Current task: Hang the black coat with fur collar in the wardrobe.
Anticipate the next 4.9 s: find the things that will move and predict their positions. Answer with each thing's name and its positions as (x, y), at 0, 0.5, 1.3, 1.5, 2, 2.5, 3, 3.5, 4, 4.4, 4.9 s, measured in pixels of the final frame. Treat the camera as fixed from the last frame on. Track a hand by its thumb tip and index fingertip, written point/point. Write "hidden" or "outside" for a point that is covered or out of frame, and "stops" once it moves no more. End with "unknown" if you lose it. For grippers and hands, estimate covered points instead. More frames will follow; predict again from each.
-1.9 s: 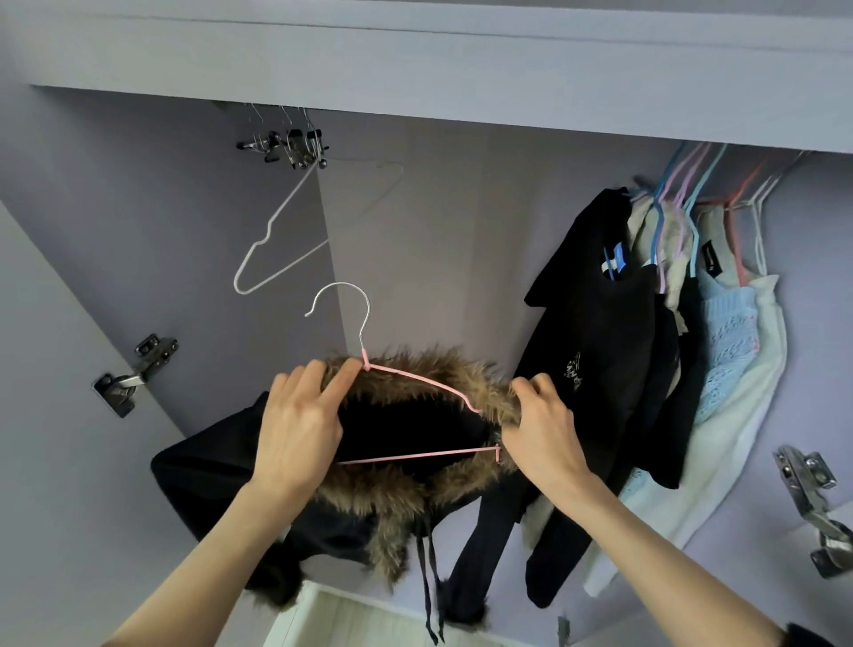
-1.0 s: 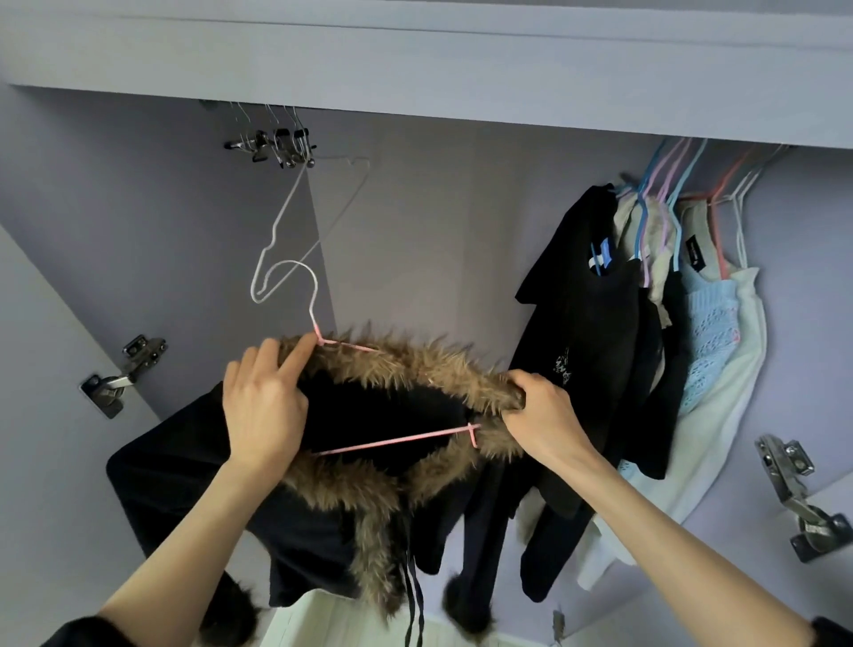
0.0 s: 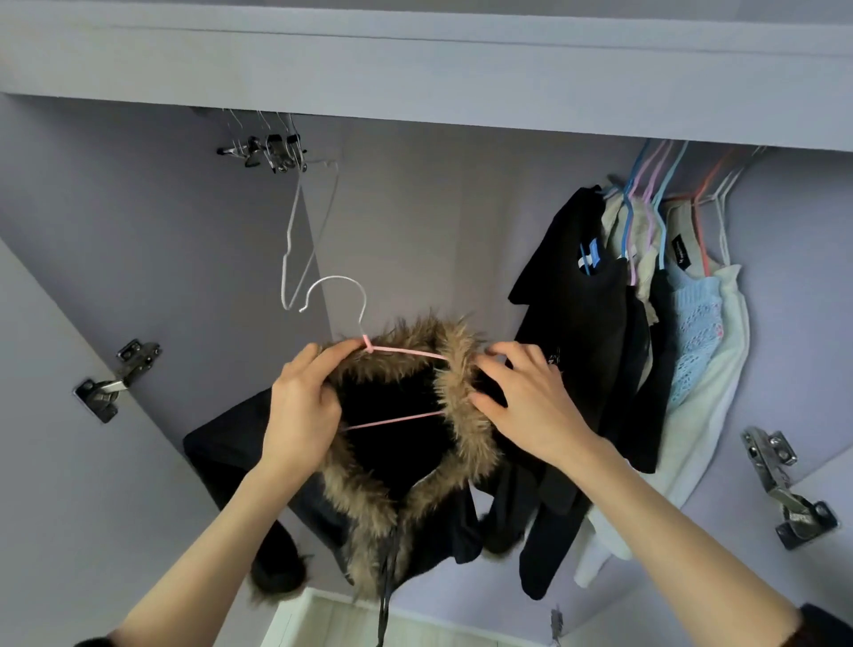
black coat with fur collar: (386, 467) (410, 440) (416, 433) (411, 434) (405, 433) (429, 445) (462, 472) (529, 430) (539, 350) (542, 359) (541, 376)
pink wire hanger: (373, 383) (415, 339) (393, 350) (392, 340) (389, 339) (424, 350) (483, 382) (540, 301) (591, 203) (606, 214) (615, 197)
left hand: (307, 391)/(353, 338) (320, 359)/(306, 331) (306, 348)/(339, 322) (304, 332)/(332, 307) (296, 327)/(323, 305) (340, 332)/(359, 318) (407, 349)/(424, 340) (414, 217)/(483, 125) (412, 196)/(490, 89) (410, 196)/(493, 90) (409, 267)/(462, 179)
right hand: (471, 385)/(471, 351) (515, 350)/(510, 349) (533, 320)/(541, 339) (515, 332)/(511, 326) (506, 358)/(503, 355) (544, 375)/(543, 366) (516, 367)/(495, 372) (536, 312)/(523, 281) (581, 194)/(580, 163) (609, 207)/(604, 201) (563, 245)/(573, 219)

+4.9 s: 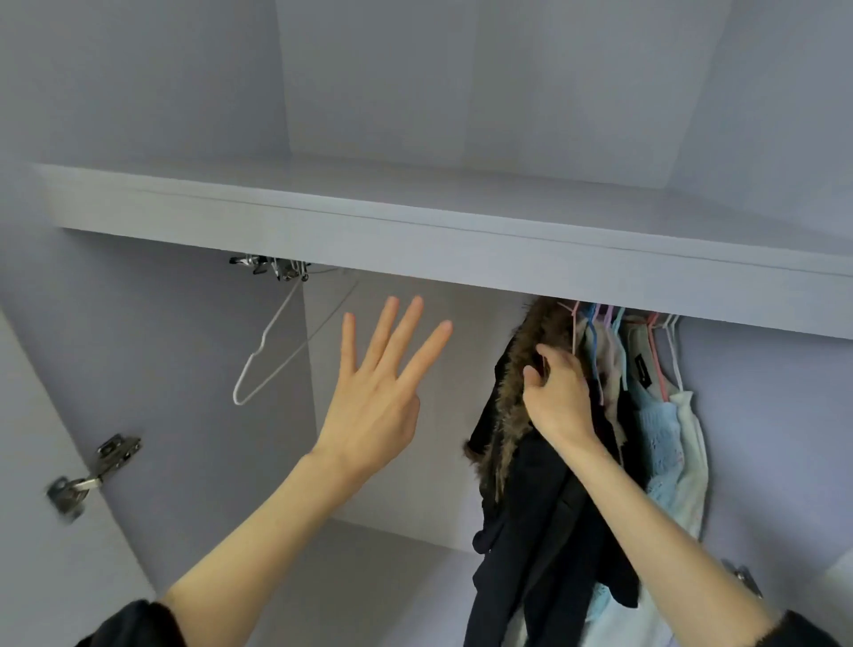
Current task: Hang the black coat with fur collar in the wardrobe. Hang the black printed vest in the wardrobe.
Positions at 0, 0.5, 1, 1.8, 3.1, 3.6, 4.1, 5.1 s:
left hand: (387, 385)/(436, 316) outside unknown
right hand: (530, 366)/(539, 342) outside unknown

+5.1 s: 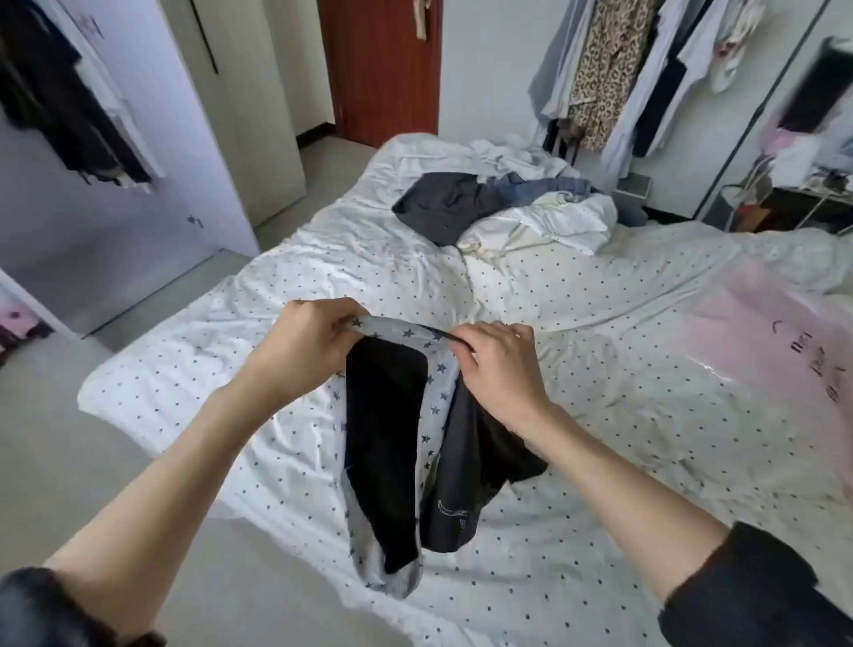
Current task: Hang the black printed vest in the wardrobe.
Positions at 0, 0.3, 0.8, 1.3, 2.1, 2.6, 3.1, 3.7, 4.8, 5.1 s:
black printed top with star trim: (426, 447) (216, 394) outside outside outside outside (44, 108) (75, 83) outside outside
left hand: (346, 326)/(363, 327) (47, 262)/(63, 247) outside outside outside outside outside outside outside outside
right hand: (459, 342)/(453, 337) (228, 229)/(212, 243) outside outside outside outside (31, 107)/(66, 108) (83, 27)/(83, 33) outside/(0, 56) outside

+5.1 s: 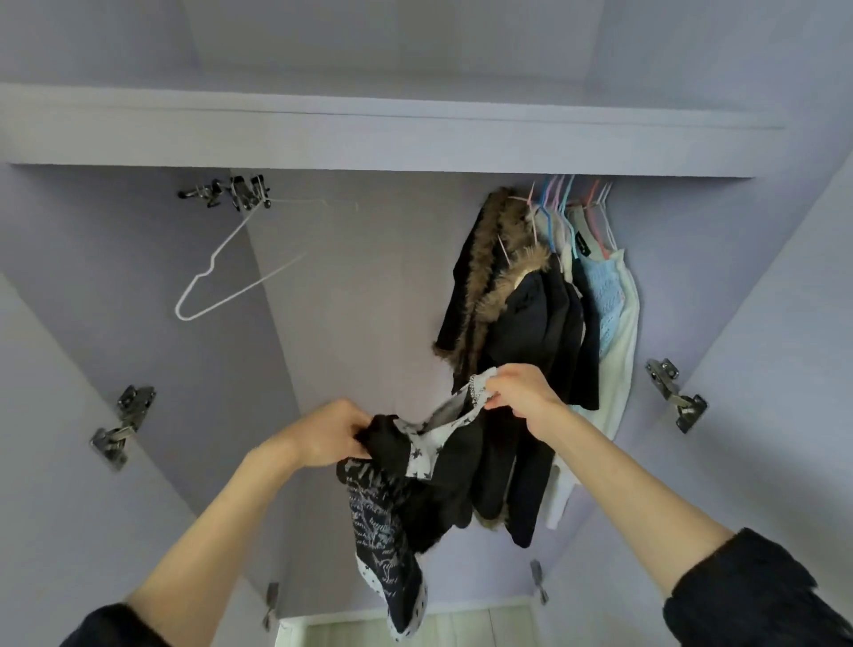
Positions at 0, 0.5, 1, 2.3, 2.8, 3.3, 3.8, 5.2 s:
black printed top with star trim: (407, 487) (452, 471) (427, 472) (207, 440) (252, 419) (332, 483) (352, 510) (347, 455)
white wire hanger: (253, 249) (253, 249) (253, 249) (268, 248) (336, 273) (435, 393) (459, 432) (403, 391)
left hand: (372, 452)/(368, 456) (430, 420)/(422, 417) (313, 394)/(330, 385) (166, 350)/(159, 348) (217, 330)/(215, 330) (300, 402)/(304, 403) (300, 407)/(299, 412) (354, 357)/(363, 357)
right hand: (489, 386)/(486, 387) (433, 352)/(433, 358) (528, 345)/(515, 340) (205, 249)/(202, 257) (317, 258)/(303, 249) (434, 356)/(438, 387) (461, 382)/(476, 416) (410, 343)/(414, 347)

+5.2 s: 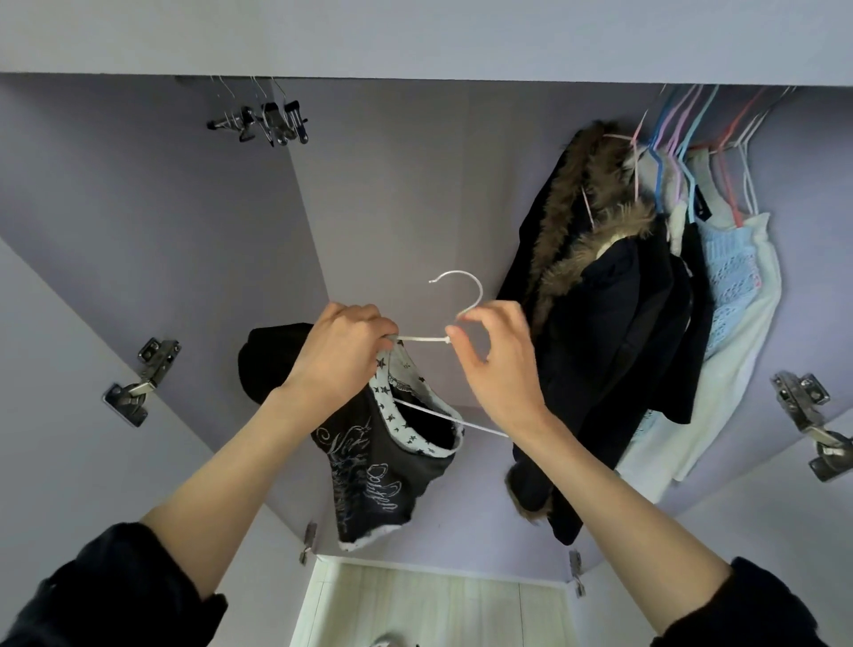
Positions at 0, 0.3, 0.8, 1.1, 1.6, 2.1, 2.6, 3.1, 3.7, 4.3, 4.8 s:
black printed top with star trim: (367, 447) (342, 416) (346, 420) (383, 429) (402, 414) (417, 394) (433, 402) (419, 433) (531, 375) (541, 303) (558, 303)
white wire hanger: (443, 374) (421, 351) (330, 297) (331, 319) (385, 309) (408, 283) (425, 288) (452, 328) (548, 227) (604, 163) (636, 157)
left hand: (384, 333)/(396, 333) (353, 308)/(363, 305) (254, 290)/(268, 284) (238, 349)/(271, 331) (318, 302)/(333, 296) (300, 301)/(303, 285) (337, 310)/(337, 290) (356, 312)/(369, 308) (409, 167)/(469, 48) (402, 154)/(477, 27) (400, 160)/(474, 32)
right hand: (452, 323)/(457, 328) (422, 431)/(420, 387) (454, 386)/(459, 375) (511, 360)/(517, 354) (478, 333)/(468, 286) (514, 281)/(517, 280) (530, 291)/(531, 288) (485, 317)/(482, 331) (548, 236)/(535, 224) (596, 158)/(586, 149) (637, 178)/(628, 181)

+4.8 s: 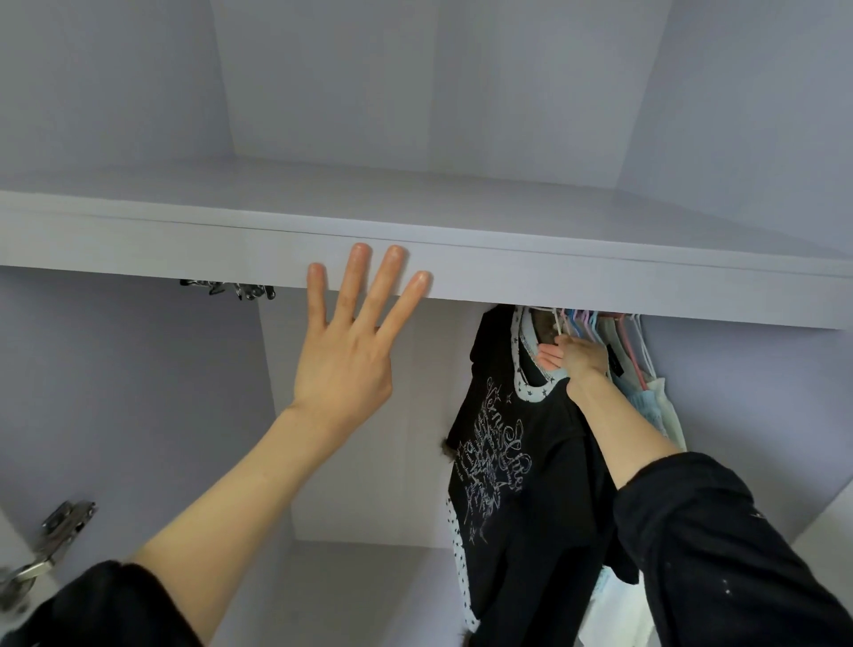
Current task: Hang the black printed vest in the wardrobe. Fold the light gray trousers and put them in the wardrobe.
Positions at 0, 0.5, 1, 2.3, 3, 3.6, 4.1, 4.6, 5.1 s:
white wire hanger: (554, 328) (535, 337) (535, 337) hidden hidden hidden hidden hidden hidden
left hand: (354, 339)/(415, 263) (470, 482)/(462, 415) outside unknown
right hand: (558, 342)/(553, 342) (596, 444)/(588, 425) outside unknown

